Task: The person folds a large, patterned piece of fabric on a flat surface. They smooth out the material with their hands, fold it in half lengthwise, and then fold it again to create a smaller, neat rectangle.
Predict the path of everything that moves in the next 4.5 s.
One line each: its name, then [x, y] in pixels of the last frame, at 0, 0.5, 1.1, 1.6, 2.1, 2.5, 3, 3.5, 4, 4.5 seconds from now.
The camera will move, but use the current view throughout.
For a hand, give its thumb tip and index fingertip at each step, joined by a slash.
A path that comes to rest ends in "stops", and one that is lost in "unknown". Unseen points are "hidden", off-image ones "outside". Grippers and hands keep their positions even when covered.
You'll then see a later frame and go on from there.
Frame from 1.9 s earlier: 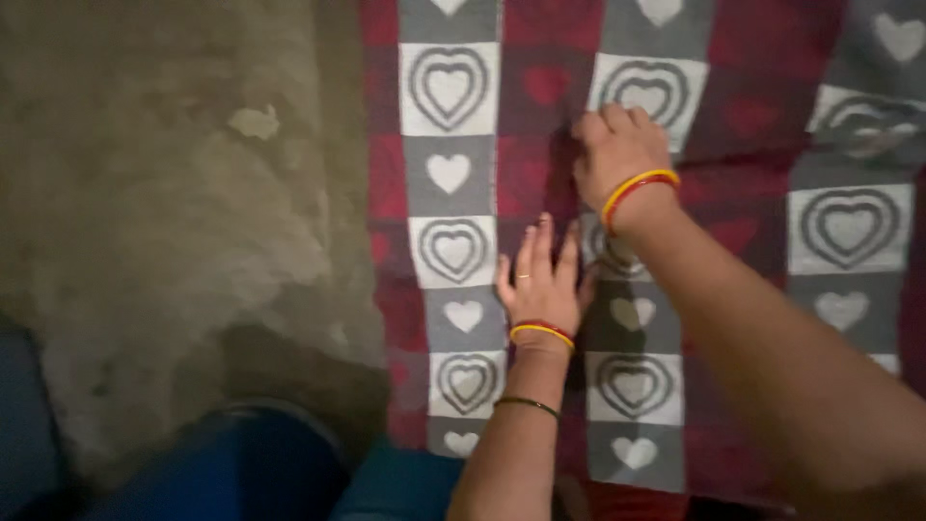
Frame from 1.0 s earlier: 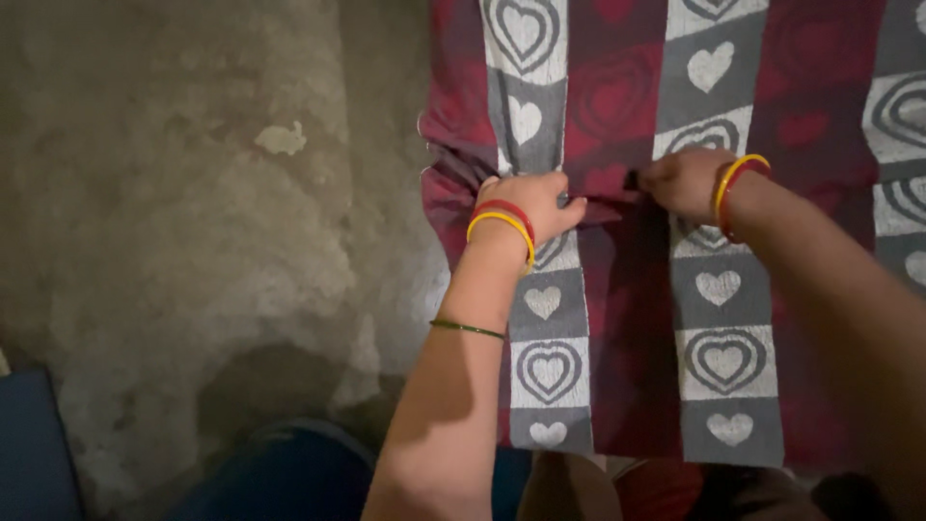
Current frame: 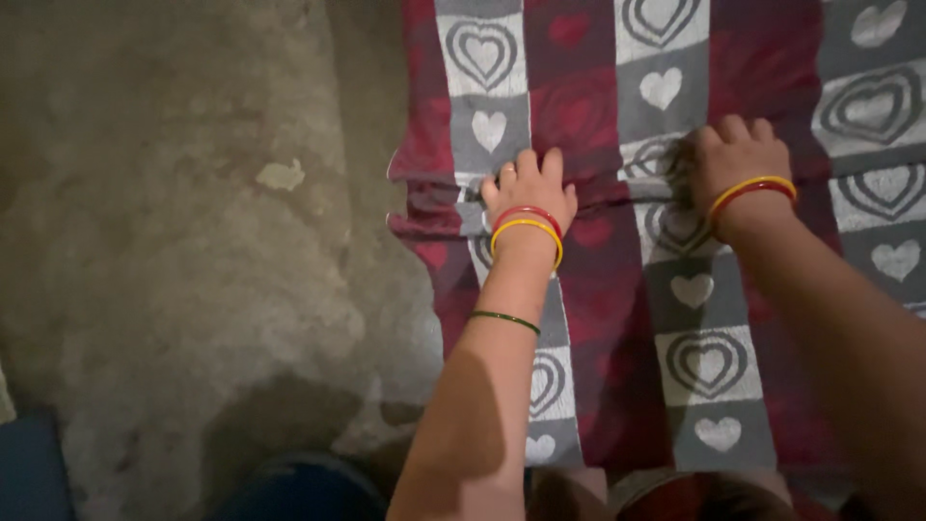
maroon and grey heart-patterned fabric: [673, 232] [679, 218] [685, 217] [706, 233] [709, 244] [739, 239] [776, 225] [790, 213] [767, 211] [724, 235]
left hand: [569, 186]/[553, 154] [563, 154]/[559, 140] [581, 211]/[568, 205] [621, 103]/[609, 75] [591, 270]/[582, 261] [698, 270]/[690, 235] [780, 263]/[778, 189] [734, 167]/[761, 115] [713, 244]/[729, 190] [647, 170]/[666, 113]
right hand: [704, 165]/[704, 141] [716, 140]/[708, 114] [712, 211]/[717, 197] [773, 119]/[795, 101] [708, 289]/[707, 273] [822, 279]/[842, 259] outside outside [794, 257]/[754, 210] [683, 317]/[647, 272]

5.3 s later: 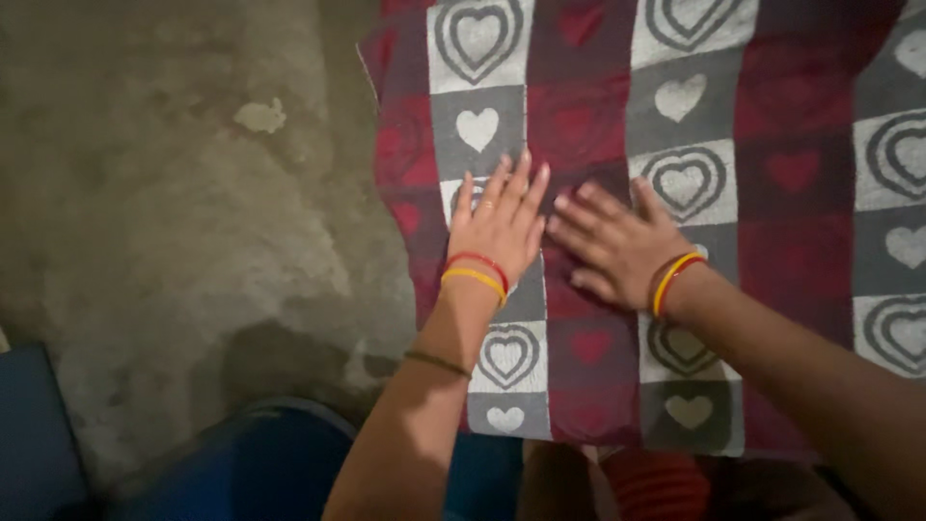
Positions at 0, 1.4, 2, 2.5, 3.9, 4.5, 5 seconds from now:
maroon and grey heart-patterned fabric: [651, 224] [788, 201] [850, 181] [827, 185] [643, 235] [663, 247] [656, 213]
left hand: [527, 213]/[527, 156] [851, 153]/[851, 90] [828, 161]/[845, 95] [829, 163]/[841, 98] [537, 185]/[526, 136] [537, 176]/[561, 123] [518, 162]/[545, 113]
right hand: [592, 263]/[570, 206] outside outside [881, 264]/[857, 205] [625, 258]/[602, 194] [632, 233]/[623, 168] [572, 231]/[565, 174]

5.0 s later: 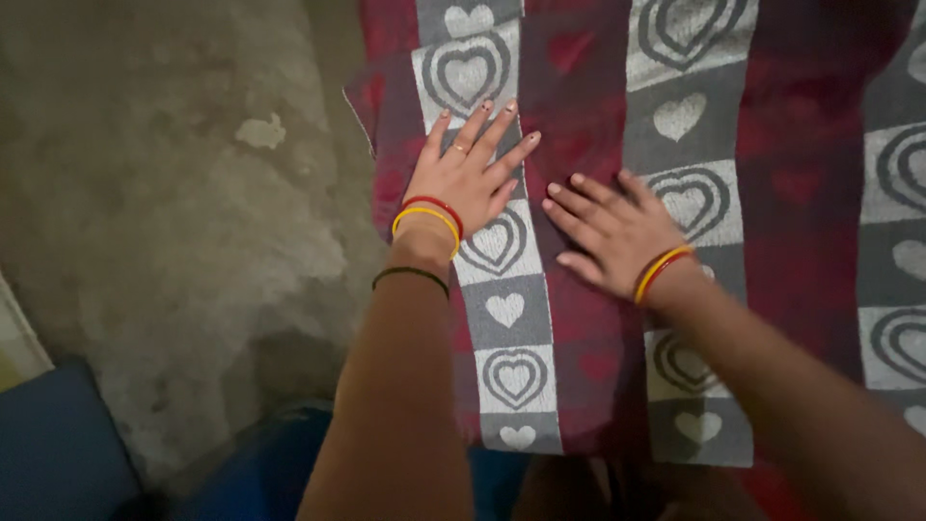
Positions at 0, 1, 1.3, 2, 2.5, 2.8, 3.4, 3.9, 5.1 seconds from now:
maroon and grey heart-patterned fabric: [651, 232] [632, 189] [574, 212] [539, 160] [570, 99] [581, 58] outside outside outside
left hand: [511, 184]/[535, 135] [508, 197]/[523, 161] [520, 193]/[537, 164] outside outside outside outside outside outside
right hand: [568, 251]/[559, 195] [502, 167]/[505, 100] [546, 43]/outside [536, 43]/outside [532, 52]/[608, 9] [540, 2]/[577, 4] outside outside outside

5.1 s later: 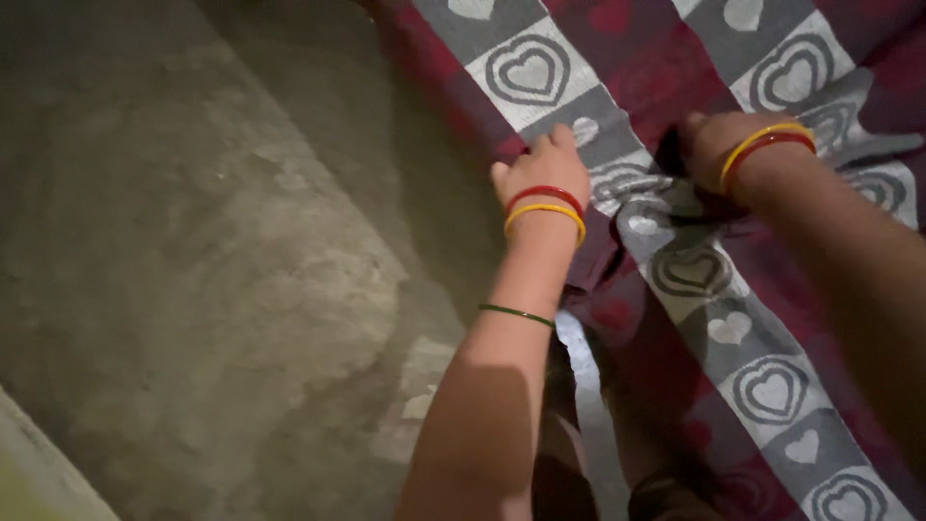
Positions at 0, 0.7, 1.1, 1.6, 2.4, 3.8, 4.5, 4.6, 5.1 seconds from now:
maroon and grey heart-patterned fabric: [723, 217] [694, 200] [727, 220] [668, 281] [692, 331] [721, 366] [737, 357] [740, 359] [766, 397]
left hand: [557, 153]/[552, 135] [544, 134]/[517, 102] [502, 120]/[486, 96] [659, 311]/[673, 260] [499, 287]/[476, 279] outside outside outside [675, 478]/[724, 449]
right hand: [690, 148]/[698, 127] [637, 135]/[635, 96] [684, 121]/[690, 99] [684, 340]/[729, 305] [549, 410]/[562, 400] outside outside outside outside/[723, 494]

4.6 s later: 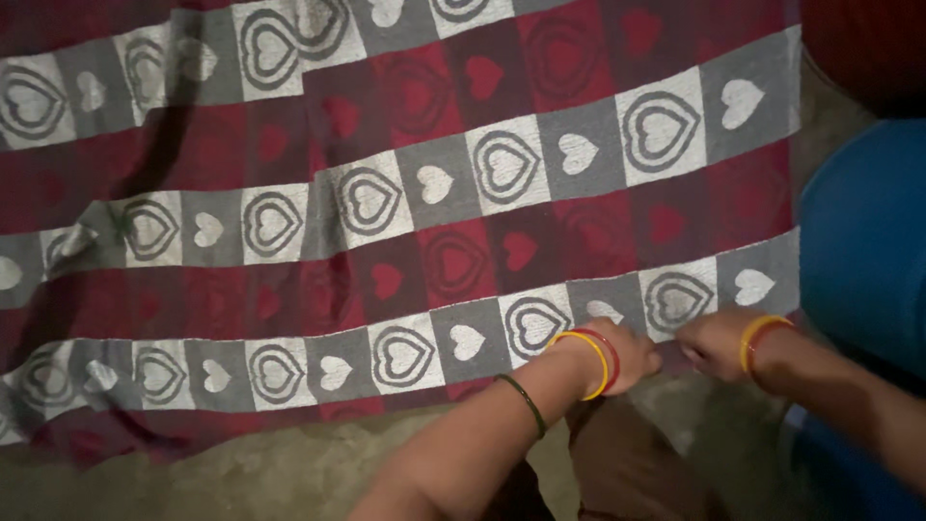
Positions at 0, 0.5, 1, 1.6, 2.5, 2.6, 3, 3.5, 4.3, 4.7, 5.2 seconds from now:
maroon and grey heart-patterned fabric: [412, 210] [402, 224] [353, 254] [321, 265] [274, 281] [271, 283] [257, 290] [174, 264] [182, 233] [151, 243] [96, 235]
left hand: [632, 374]/[652, 367] [469, 329]/[442, 278] [346, 311]/[301, 282] [234, 335]/[197, 310] [231, 338]/[193, 316] [233, 338]/[193, 316] [230, 338]/[192, 316] [135, 333]/[103, 328] [90, 328]/[73, 333] [89, 311]/[52, 315] [54, 236]/[42, 237]
right hand: [691, 361]/[688, 354] [510, 360]/[484, 297] [420, 359]/[390, 308] [365, 403]/[322, 357] [269, 353]/[244, 301] [272, 375]/[242, 331] [244, 329]/[216, 281] [124, 257]/[85, 237] [158, 234]/[114, 221] [158, 240]/[124, 217] [108, 178]/[93, 160]

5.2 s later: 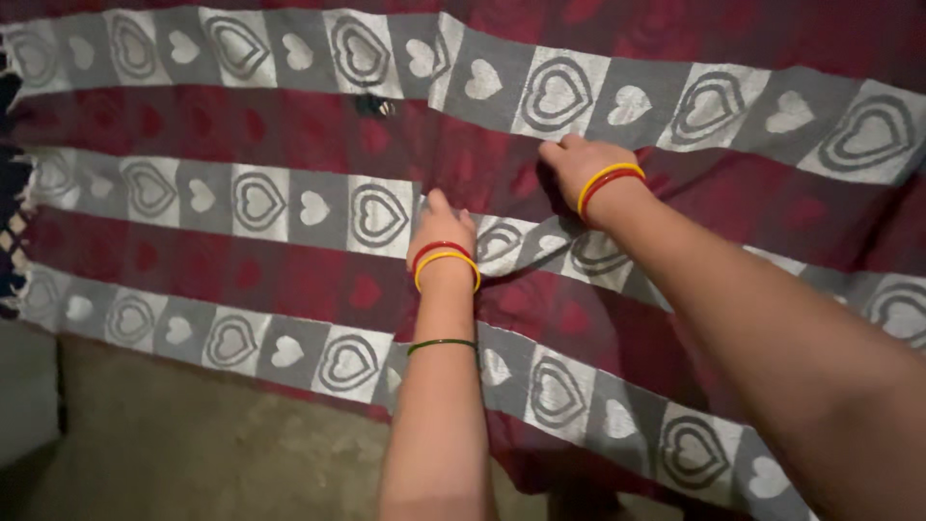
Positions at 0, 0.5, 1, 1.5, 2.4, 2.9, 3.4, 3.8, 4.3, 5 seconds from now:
maroon and grey heart-patterned fabric: [506, 224] [465, 218] [483, 217] [541, 203] [622, 67] [569, 39] [563, 35] [587, 50] [670, 101] [860, 176]
left hand: [461, 208]/[438, 202] [356, 176]/[345, 182] [543, 172]/[530, 133] [643, 202]/[629, 147] [712, 2]/outside outside outside [775, 61]/outside [826, 120]/[843, 48] outside
right hand: [571, 180]/[553, 154] [517, 134]/[514, 109] [676, 155]/[747, 119] [844, 169]/[921, 133] outside outside outside [860, 25]/outside outside outside

